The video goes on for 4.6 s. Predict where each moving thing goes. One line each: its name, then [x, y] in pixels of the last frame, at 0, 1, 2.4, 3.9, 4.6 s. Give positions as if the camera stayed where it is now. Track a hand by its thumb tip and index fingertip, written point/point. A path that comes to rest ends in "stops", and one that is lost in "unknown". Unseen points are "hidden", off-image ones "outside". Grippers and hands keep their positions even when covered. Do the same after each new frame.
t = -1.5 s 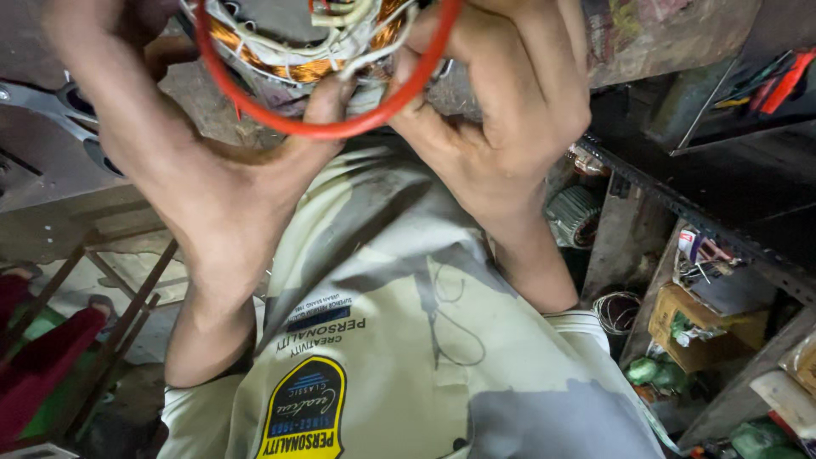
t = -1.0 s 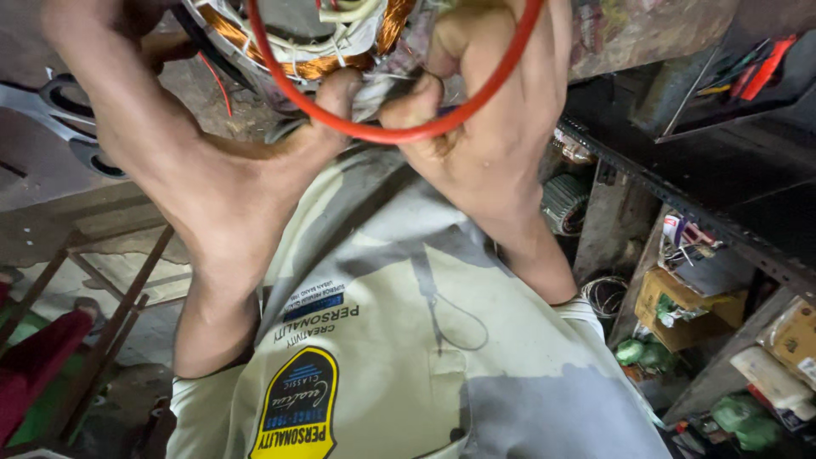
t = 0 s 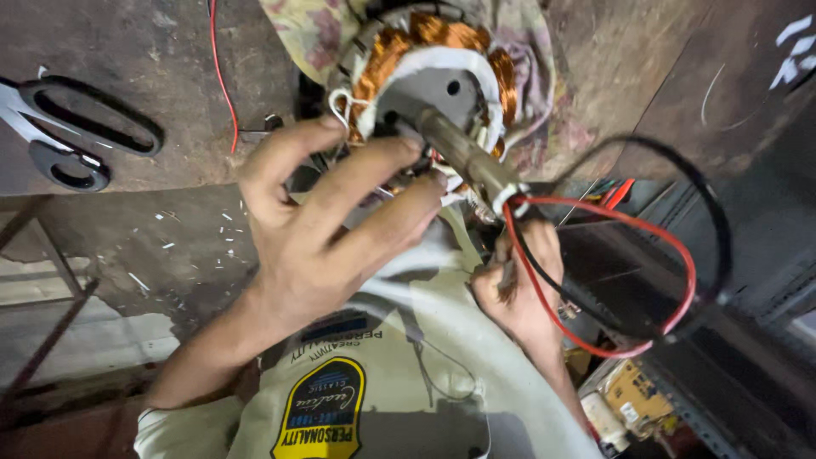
copper-wound fan stator with shaft and leads: [431, 108] [423, 110] [419, 102] [405, 87] [406, 89]
white binding string: [474, 217] [463, 220] [487, 226] [545, 175] hidden
left hand: [424, 205]/[434, 188] [420, 211]/[416, 171] [423, 208]/[424, 172] [397, 202]/[421, 185] [416, 211]/[417, 176]
right hand: [493, 262]/[505, 244] [502, 217]/[521, 194] [516, 270]/[511, 259] [507, 175]/[500, 166] [471, 188]/[486, 169]

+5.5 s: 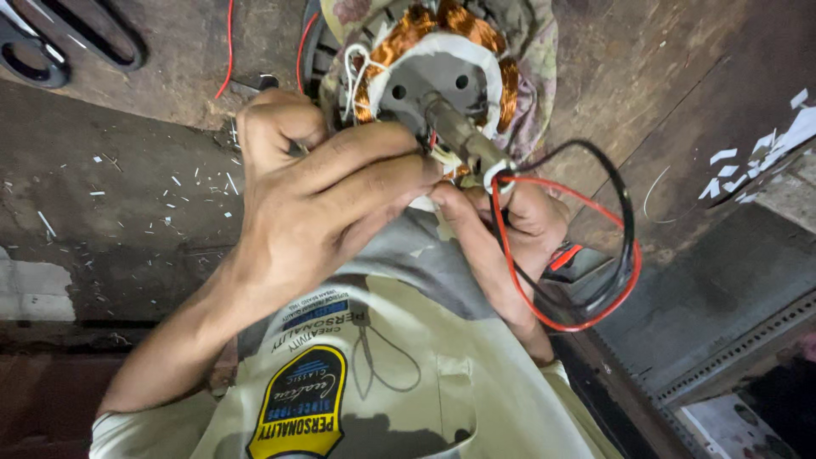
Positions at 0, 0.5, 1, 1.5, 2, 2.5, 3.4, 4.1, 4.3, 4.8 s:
copper-wound fan stator with shaft and leads: [433, 92] [431, 101] [432, 90] [429, 88] [425, 97] [429, 91] [409, 87] [445, 75] [440, 84] [453, 115]
white binding string: [510, 186] hidden hidden hidden hidden [486, 186] hidden hidden hidden [485, 188]
left hand: [418, 200]/[426, 167] [406, 199]/[420, 173] [397, 192]/[426, 152] [397, 195]/[421, 153] [399, 195]/[427, 152] [409, 195]/[431, 138] [393, 195]/[419, 133] [453, 152]/[474, 108] [456, 153]/[468, 124] [433, 214]/[447, 185]
right hand: [447, 194]/[462, 203] [446, 195]/[480, 205] [447, 196]/[460, 198] [449, 187]/[458, 202] [443, 187]/[457, 180] [444, 183]/[462, 199] [431, 177]/[454, 200] [440, 137]/[470, 169] [436, 145]/[464, 176] [452, 172]/[492, 203]

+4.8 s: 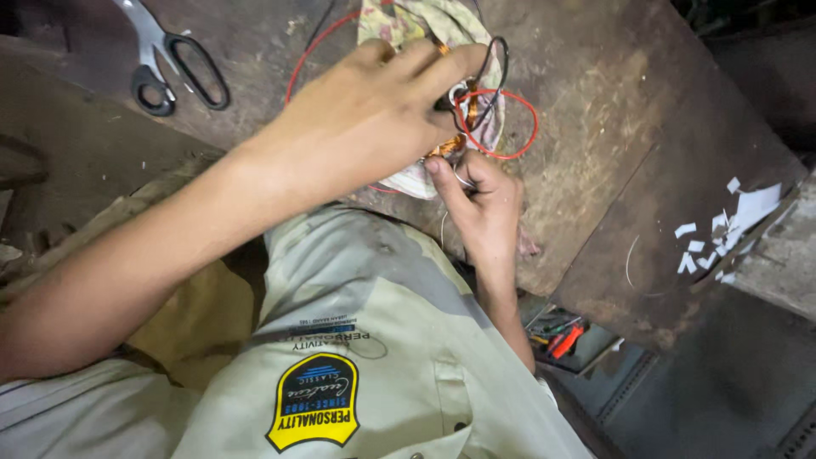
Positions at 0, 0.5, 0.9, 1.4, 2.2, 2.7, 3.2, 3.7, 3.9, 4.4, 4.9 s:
copper-wound fan stator with shaft and leads: [436, 102] [432, 105] [437, 103] [427, 100] [432, 95] [429, 129] [464, 108] [464, 106] [466, 105] [464, 97] [467, 111]
white binding string: [462, 179] [463, 179] [447, 209] [465, 188] [455, 199] [445, 215] [450, 211] [457, 211] [483, 219] [475, 224] [525, 326]
left hand: [424, 157]/[433, 139] [408, 140]/[438, 130] [408, 163]/[441, 127] [427, 173]/[443, 129] [425, 163]/[432, 126] [429, 177]/[385, 59] [435, 158]/[443, 33] [434, 163]/[459, 132] [436, 170]/[454, 144] [432, 165]/[455, 135] [441, 173]/[459, 150]
right hand: [436, 164]/[468, 194] [439, 171]/[464, 197] [443, 171]/[448, 181] [450, 185]/[453, 181] [448, 194]/[448, 163] [440, 215]/[434, 179] [443, 223]/[445, 179] [447, 214]/[452, 176] [452, 211]/[460, 193] [506, 236]/[505, 234] [629, 420]/[631, 419]

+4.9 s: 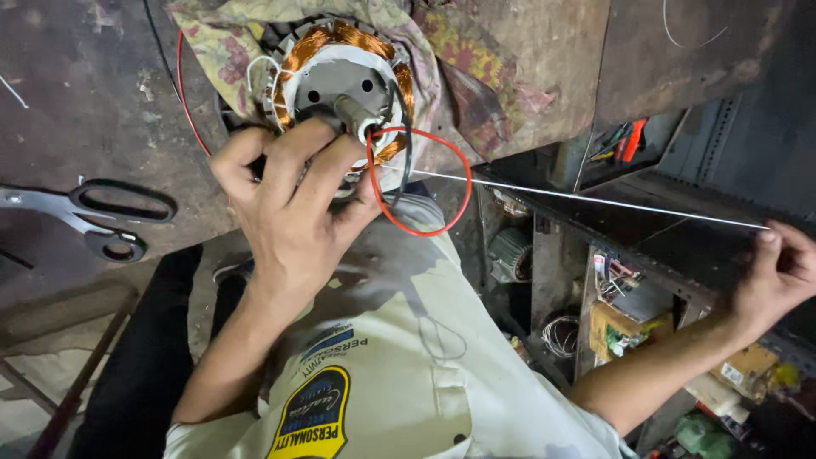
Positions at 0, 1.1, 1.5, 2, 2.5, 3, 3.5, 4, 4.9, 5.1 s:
copper-wound fan stator with shaft and leads: [342, 102] [327, 131] [355, 125] [346, 124] [333, 107] [345, 98] [349, 92] [339, 113] [329, 116] [338, 124]
white binding string: [593, 200] [554, 217] [498, 265] [528, 266] [446, 273] [442, 263] [439, 258] [403, 256] hidden hidden
left hand: [367, 174]/[357, 155] [371, 221]/[376, 210] [410, 227]/[436, 201] [397, 212]/[426, 180] [372, 180]/[252, 82] [381, 170]/[285, 62] [386, 162]/[304, 57] [377, 180]/[300, 60] [367, 188]/[292, 76] [356, 203]/[298, 88]
right hand: [759, 244]/[762, 241] [605, 162]/[619, 152] [463, 187]/[472, 183] [596, 243]/[618, 223] [663, 379]/[650, 420] [624, 339]/[607, 365] [620, 374]/[591, 383] [508, 343]/[490, 331] [501, 264]/[489, 245] [546, 346]/[517, 345]

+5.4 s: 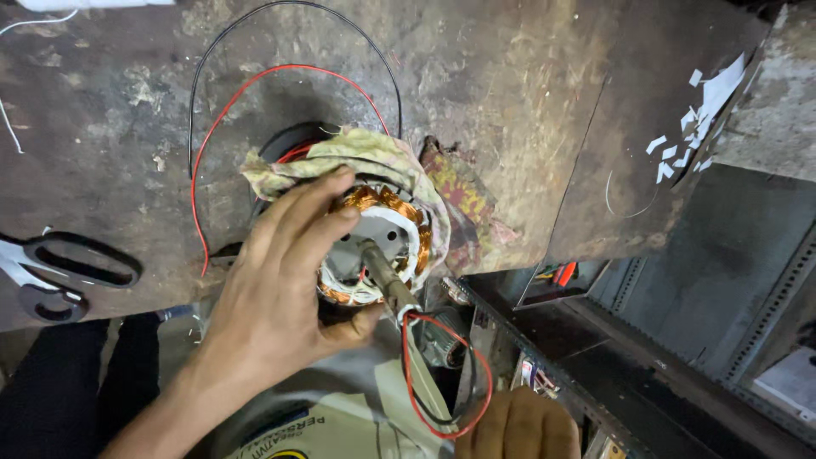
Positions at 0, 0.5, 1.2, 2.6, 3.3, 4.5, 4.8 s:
copper-wound fan stator with shaft and leads: [367, 245] [367, 224] [350, 207] [389, 234] [409, 269] [407, 251] [396, 244]
white binding string: hidden [472, 337] [419, 301] hidden [429, 285] [384, 310] [394, 318]
pale floral cloth: [360, 156] [363, 141] [367, 142] [383, 141] [350, 136] stops
black spool of red wire: [300, 150] [276, 166] [268, 168] [289, 184] hidden hidden hidden
left hand: [374, 311]/[349, 207] [386, 294]/[335, 190] [373, 272]/[315, 181] [394, 303]/[355, 203] [403, 306]/[387, 248] [406, 294]/[376, 241] [408, 294]/[376, 256]
right hand: outside [451, 295]/[458, 261] [415, 253]/[416, 244] [404, 281]/[402, 259] [466, 335]/[478, 327] [424, 390]/[423, 377] [435, 358]/[438, 358]

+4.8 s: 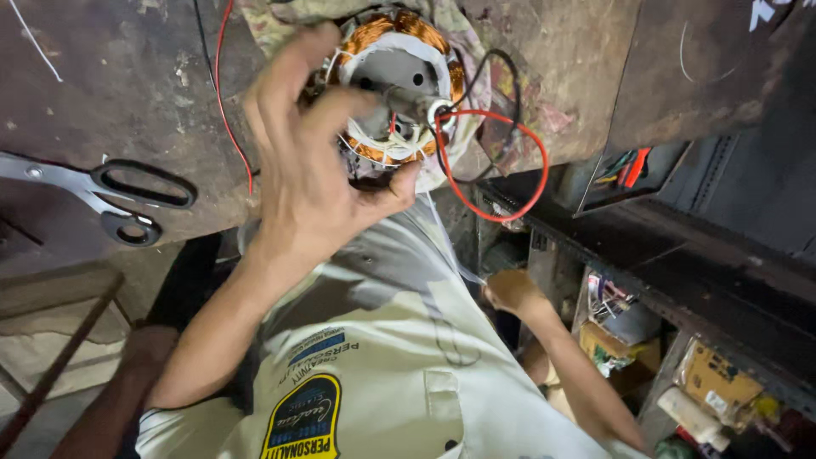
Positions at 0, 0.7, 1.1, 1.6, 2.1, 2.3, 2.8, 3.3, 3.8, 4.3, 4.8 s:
copper-wound fan stator with shaft and leads: [393, 92] [387, 86] [386, 84] [373, 87] [361, 69] [352, 68] [343, 77] [338, 59] [337, 74] [345, 60] [336, 53]
white binding string: [446, 242] [427, 217] [449, 224] [467, 182] [435, 116] [445, 111] [442, 104] [385, 174] [471, 182] hidden hidden
pale floral cloth: [440, 15] [440, 15] [440, 15] [440, 15] [440, 15] [440, 15] [440, 15] [354, 0] [358, 42] [374, 32] [385, 33]
black spool of red wire: hidden hidden hidden [286, 5] [286, 5] [286, 5] [286, 5] [260, 35] [277, 28] [269, 23] [262, 40]
left hand: [420, 161]/[365, 101] [398, 168]/[398, 133] [394, 176]/[394, 144] [381, 171]/[372, 130] [364, 148]/[364, 98] [341, 142]/[343, 89] [372, 151]/[313, 96] [365, 169]/[312, 53] [316, 146]/[320, 113] [318, 127]/[304, 88] [290, 101]/[283, 62]
right hand: [491, 281]/[495, 281] [437, 258]/[420, 259] [438, 241]/[425, 249] [452, 191]/[443, 180] [404, 160]/[410, 91] [417, 146]/[417, 95] [407, 139]/[429, 124] [465, 185]/[441, 227] [492, 150]/[480, 197] [389, 129]/[394, 75] [376, 119]/[384, 85]

